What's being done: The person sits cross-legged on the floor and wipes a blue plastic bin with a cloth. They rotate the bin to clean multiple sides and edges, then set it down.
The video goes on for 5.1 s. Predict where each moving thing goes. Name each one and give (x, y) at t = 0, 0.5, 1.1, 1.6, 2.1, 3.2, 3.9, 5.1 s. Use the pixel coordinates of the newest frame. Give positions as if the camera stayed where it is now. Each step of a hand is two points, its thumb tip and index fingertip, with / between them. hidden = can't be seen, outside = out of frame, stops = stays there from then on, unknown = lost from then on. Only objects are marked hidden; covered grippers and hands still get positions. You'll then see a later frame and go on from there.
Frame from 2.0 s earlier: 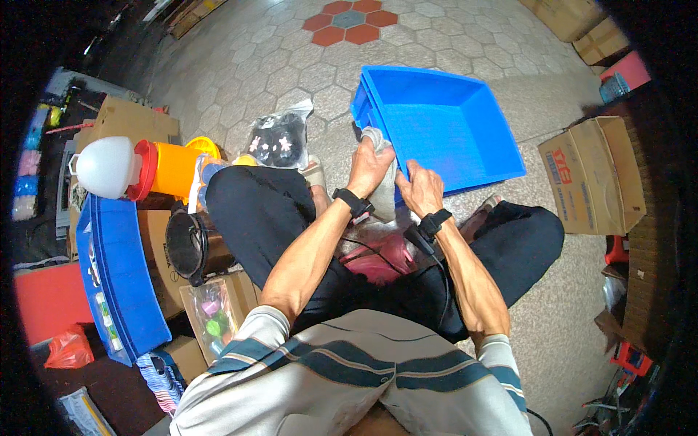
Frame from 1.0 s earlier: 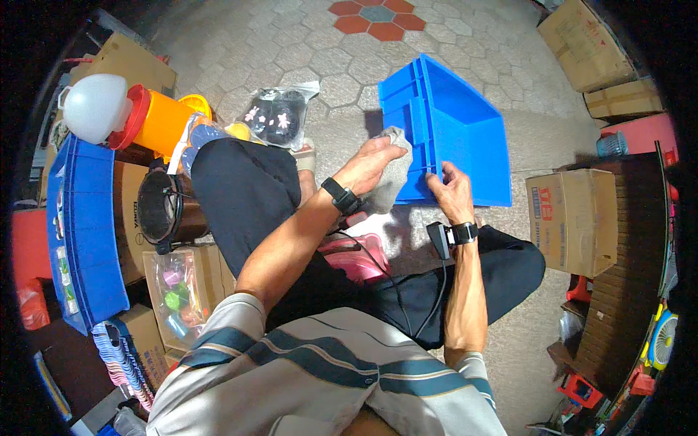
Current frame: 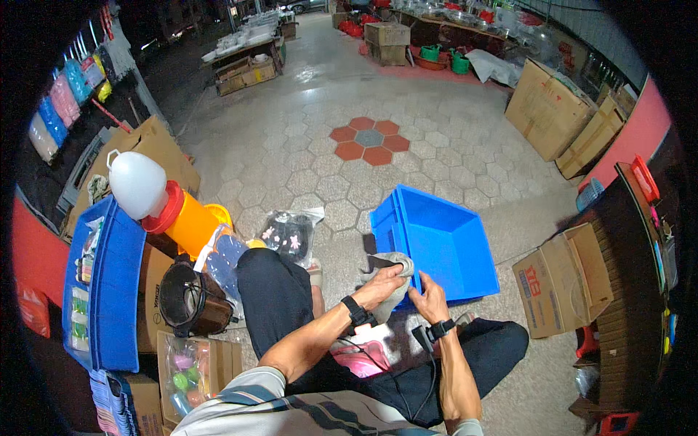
gray cloth: (393, 281) (395, 293) (390, 291) (405, 293) (399, 288) (370, 272) (383, 287) (380, 290)
left hand: (404, 282)/(412, 277) (403, 291)/(408, 286) (398, 280)/(405, 269) (422, 289)/(425, 284) (413, 280)/(413, 282) (367, 250)/(375, 252) (392, 272)/(392, 267) (387, 273)/(388, 272)
right hand: (410, 288)/(420, 271) (415, 295)/(423, 283) (426, 297)/(433, 284) (427, 296)/(437, 288) (415, 308)/(427, 292) (396, 284)/(410, 284) (396, 289)/(404, 284) (392, 292)/(401, 284)

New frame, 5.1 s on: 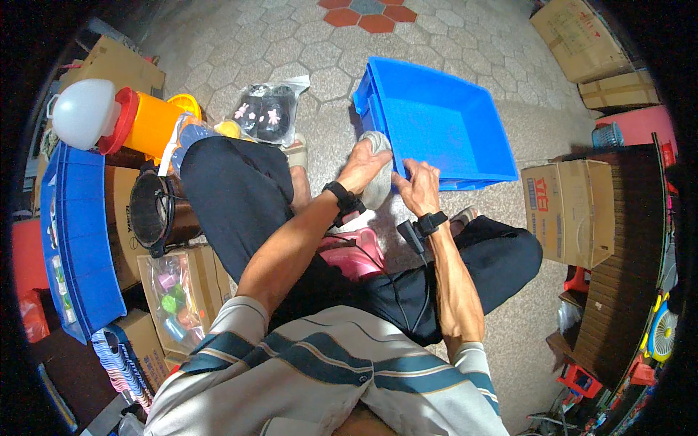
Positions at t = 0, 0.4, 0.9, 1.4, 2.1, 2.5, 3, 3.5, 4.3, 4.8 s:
blue plastic bin: (434, 124) (434, 124) (433, 120) (431, 125) (431, 125) (431, 132) (430, 125) (432, 135) (432, 141) (429, 128)
gray cloth: (377, 172) (377, 168) (392, 161) (385, 168) (381, 150) (383, 172) (386, 150) (391, 174) (407, 184) (389, 169)
left hand: (388, 153)/(389, 151) (383, 147)/(378, 152) (404, 153)/(403, 147) (398, 155)/(399, 147) (396, 160)/(401, 156) (391, 164)/(401, 160) (393, 158)/(405, 148) (400, 165)/(410, 159) (425, 182)/(425, 181) (404, 150)/(404, 152)
right hand: (393, 177)/(404, 168) (400, 172)/(412, 163) (413, 172)/(425, 164) (402, 179)/(410, 169) (409, 181)/(422, 172) (410, 187)/(419, 174) (418, 178)/(427, 167) (421, 189)/(428, 174) (439, 209)/(444, 196) (425, 191)/(428, 173)

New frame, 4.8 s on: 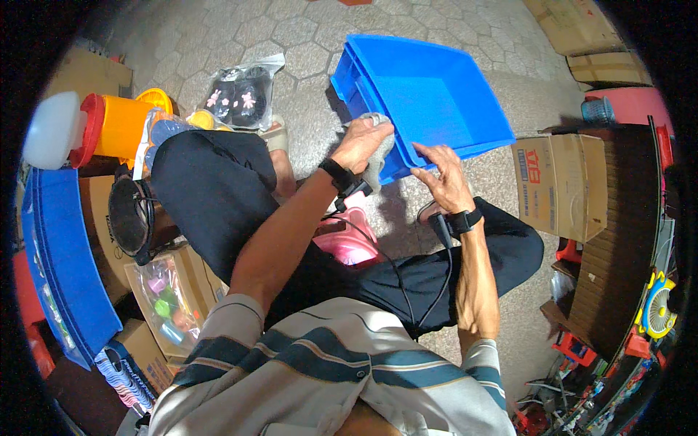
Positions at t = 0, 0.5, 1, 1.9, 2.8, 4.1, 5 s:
blue plastic bin: (420, 104) (414, 94) (419, 97) (442, 109) (431, 124) (423, 126) (424, 126)
gray cloth: (377, 148) (367, 128) (350, 126) (353, 146) (321, 150) (314, 155) (315, 152)
left hand: (393, 128)/(393, 129) (382, 108)/(380, 115) (369, 111)/(369, 104) (360, 118)/(361, 111) (314, 107)/(315, 111) (303, 106)/(304, 105) (301, 111)/(308, 114)
right hand: (418, 171)/(420, 151) (424, 148)/(425, 138) (397, 115)/(397, 104) (381, 125)/(383, 109) (406, 122)/(417, 120) (394, 124)/(405, 124) (392, 125)/(405, 126)

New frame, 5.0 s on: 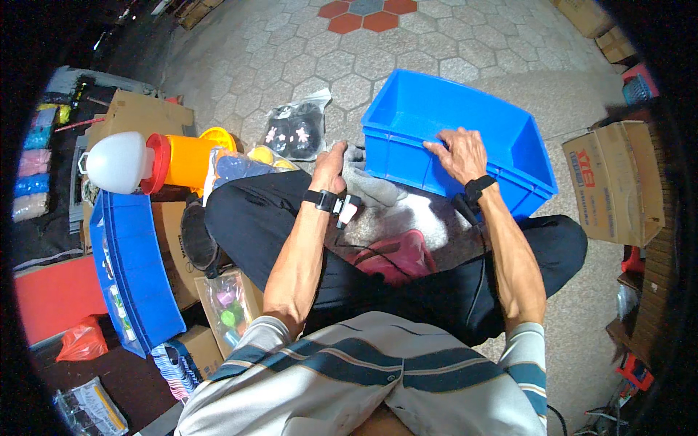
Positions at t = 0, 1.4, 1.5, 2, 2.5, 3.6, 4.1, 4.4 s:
gray cloth: (364, 179) (378, 176) (378, 177) (379, 178) (377, 174) (378, 179) (374, 184) (377, 177)
left hand: (345, 142)/(353, 144) (378, 142)/(381, 136) (377, 141)/(379, 134) (375, 143)/(379, 141) (374, 141)/(377, 132) (383, 141)/(388, 143) (385, 159)/(388, 160) (377, 154)/(375, 152)

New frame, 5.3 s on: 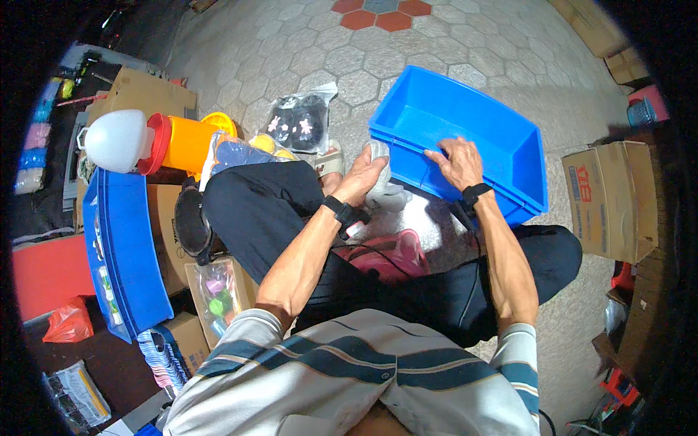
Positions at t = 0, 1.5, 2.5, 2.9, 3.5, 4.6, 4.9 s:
blue plastic bin: (458, 142) (462, 144) (452, 144) (450, 145) (447, 145) stops
gray cloth: (382, 179) (387, 185) (391, 177) (404, 184) (403, 175) (399, 180) (399, 181)
left hand: (384, 158)/(380, 150) (383, 159)/(382, 151) (382, 140)/(383, 150) (409, 157)/(411, 155) (412, 146)/(415, 153) (411, 150)/(409, 154) (408, 153)/(407, 154)
right hand: (427, 154)/(440, 151) (423, 149)/(436, 148) (414, 154)/(425, 152) (416, 155)/(425, 150) (448, 167)/(464, 174) stops

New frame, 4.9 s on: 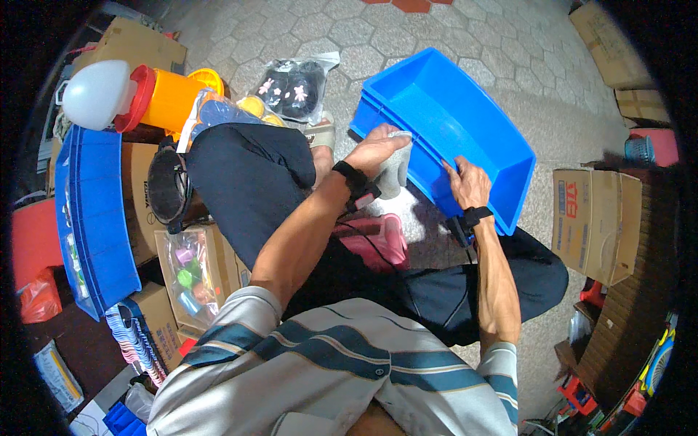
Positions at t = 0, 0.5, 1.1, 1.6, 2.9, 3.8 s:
gray cloth: (395, 166) (397, 166) (390, 171) (395, 166) (384, 160) (378, 147)
left hand: (410, 139)/(407, 139) (409, 133)/(407, 140) (404, 158)/(395, 157) (405, 134)/(403, 137) (394, 127)/(394, 123) (381, 105)/(375, 108)
right hand: (445, 162)/(461, 174) (442, 166)/(457, 173) (446, 172)/(459, 178) (446, 164)/(463, 177) (435, 162)/(447, 169) (431, 163)/(447, 172)

